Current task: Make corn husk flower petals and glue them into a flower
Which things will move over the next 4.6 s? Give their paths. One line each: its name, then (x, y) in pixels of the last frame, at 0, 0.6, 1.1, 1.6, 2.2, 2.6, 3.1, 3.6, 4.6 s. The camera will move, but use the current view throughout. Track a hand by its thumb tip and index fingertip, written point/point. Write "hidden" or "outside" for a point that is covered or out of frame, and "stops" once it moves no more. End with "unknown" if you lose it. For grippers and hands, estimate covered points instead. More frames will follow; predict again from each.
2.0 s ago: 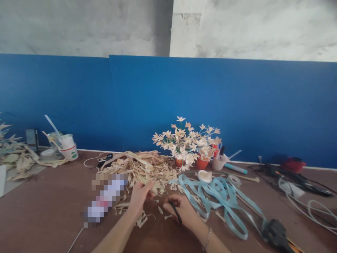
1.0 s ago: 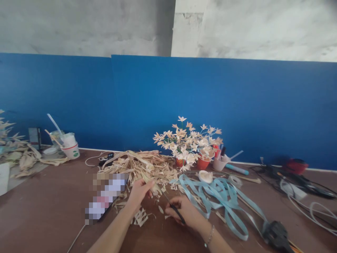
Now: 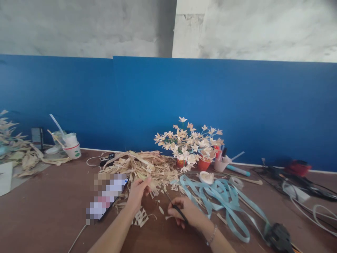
black-handled scissors: (173, 205) (164, 207) (164, 205) (166, 203) (179, 195) (179, 194) (172, 202) (169, 204) (170, 205)
pale corn husk strip: (151, 185) (147, 185) (149, 187) (150, 187) (161, 192) (162, 191) (155, 185) stops
left hand: (152, 178)/(149, 186) (153, 182)/(150, 194) (154, 184)/(154, 196) (156, 183)/(153, 196) (168, 194)/(166, 196) (168, 189)/(165, 193) (156, 180)/(155, 186) (158, 182)/(157, 187) (156, 178)/(158, 180)
right hand: (167, 212)/(169, 213) (156, 211)/(158, 213) (155, 204)/(157, 209) (156, 201)/(162, 208) (168, 196)/(173, 191) (170, 195)/(173, 191) (164, 204)/(167, 203) (160, 206)/(164, 209) (161, 208)/(165, 212)

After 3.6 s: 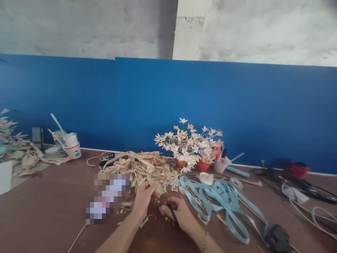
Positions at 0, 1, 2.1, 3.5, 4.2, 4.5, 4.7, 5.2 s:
black-handled scissors: (168, 204) (170, 206) (171, 211) (171, 213) (172, 211) (174, 209) (174, 209) (172, 207)
left hand: (158, 182)/(157, 188) (156, 179)/(158, 181) (158, 183)/(159, 189) (156, 182)/(151, 190) (155, 180)/(152, 188) stops
right hand: (160, 207)/(164, 210) (160, 209)/(165, 213) (166, 217)/(168, 222) (166, 222)/(167, 222) (166, 219)/(169, 221) (166, 215)/(169, 218) (166, 214)/(168, 216) (165, 213)/(168, 214)

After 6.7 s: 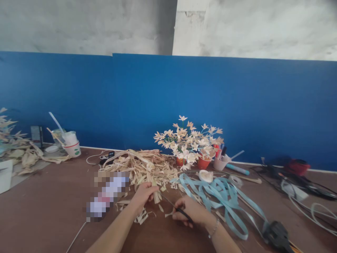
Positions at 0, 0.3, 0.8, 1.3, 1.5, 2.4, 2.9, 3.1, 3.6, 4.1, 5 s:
black-handled scissors: (177, 209) (177, 209) (175, 206) (173, 204) (172, 203) (172, 204) (173, 207) stops
pale corn husk strip: (156, 192) (156, 193) (153, 185) (154, 184) (154, 184) (155, 185) (155, 188) (155, 189) (155, 191) (155, 189) (154, 187)
left hand: (159, 187)/(154, 193) (160, 187)/(154, 193) (156, 179)/(153, 185) (159, 181)/(155, 186) (158, 181)/(154, 187) (157, 179)/(155, 185) (158, 180)/(157, 186) (159, 181)/(157, 187) (159, 183)/(152, 192) (158, 180)/(152, 190) (156, 179)/(152, 187)
right hand: (173, 216)/(174, 218) (174, 218)/(175, 218) (168, 214)/(171, 215) (165, 209)/(168, 212) (164, 207)/(168, 211) (164, 209)/(169, 213) (167, 213)/(170, 216) (167, 215)/(170, 217) (168, 218)/(171, 220) (169, 219)/(171, 220) (168, 217)/(173, 218)

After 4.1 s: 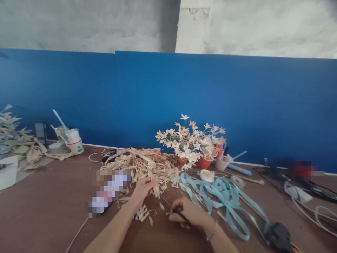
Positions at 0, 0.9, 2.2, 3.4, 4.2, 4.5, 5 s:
black-handled scissors: (174, 210) (175, 208) (175, 203) (178, 205) (178, 207) (178, 207) (178, 195)
pale corn husk strip: (156, 188) (156, 185) (156, 181) (157, 185) (158, 188) (158, 188) (163, 191)
left hand: (159, 179)/(153, 188) (157, 177)/(154, 185) (160, 180)/(158, 183) (160, 182)/(156, 189) (161, 184)/(155, 190) (161, 184)/(155, 190) (165, 186)/(161, 190)
right hand: (170, 218)/(172, 218) (169, 215)/(173, 217) (168, 209)/(172, 210) (174, 213)/(176, 215) (175, 215)/(175, 217) (175, 216)/(176, 217) (169, 200)/(174, 195)

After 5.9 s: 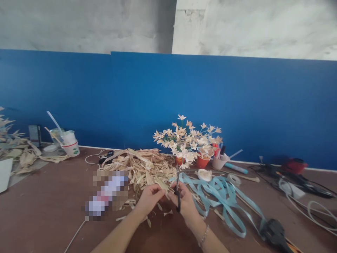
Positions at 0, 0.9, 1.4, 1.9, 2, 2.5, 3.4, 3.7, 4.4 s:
black-handled scissors: (177, 191) (168, 202) stops
pale corn husk strip: (164, 187) (153, 178) stops
left hand: (167, 190)/(164, 196) (155, 178)/(153, 182) (157, 180)/(154, 185) (157, 180)/(154, 185) (157, 180)/(154, 185) (157, 180)/(153, 184) (155, 178)/(151, 179) stops
right hand: (167, 194)/(173, 189) (160, 207)/(164, 209) (161, 205)/(165, 208) (160, 205)/(165, 207) (160, 205)/(165, 208) stops

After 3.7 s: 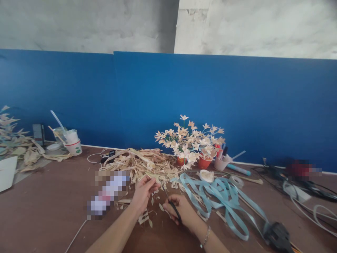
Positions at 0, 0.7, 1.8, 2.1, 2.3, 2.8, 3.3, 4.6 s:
black-handled scissors: (170, 202) (170, 203) (170, 206) (171, 208) stops
left hand: (157, 179)/(154, 181) (157, 178)/(154, 182) (156, 180)/(155, 184) (157, 183)/(155, 186) (157, 184)/(155, 185) (157, 185)/(154, 185) (154, 179)/(150, 181) (158, 182)/(155, 183)
right hand: (161, 205)/(166, 209) (160, 206)/(167, 210) (165, 211)/(168, 217) (167, 215)/(170, 219) (168, 216)/(171, 219) (168, 216)/(170, 219) stops

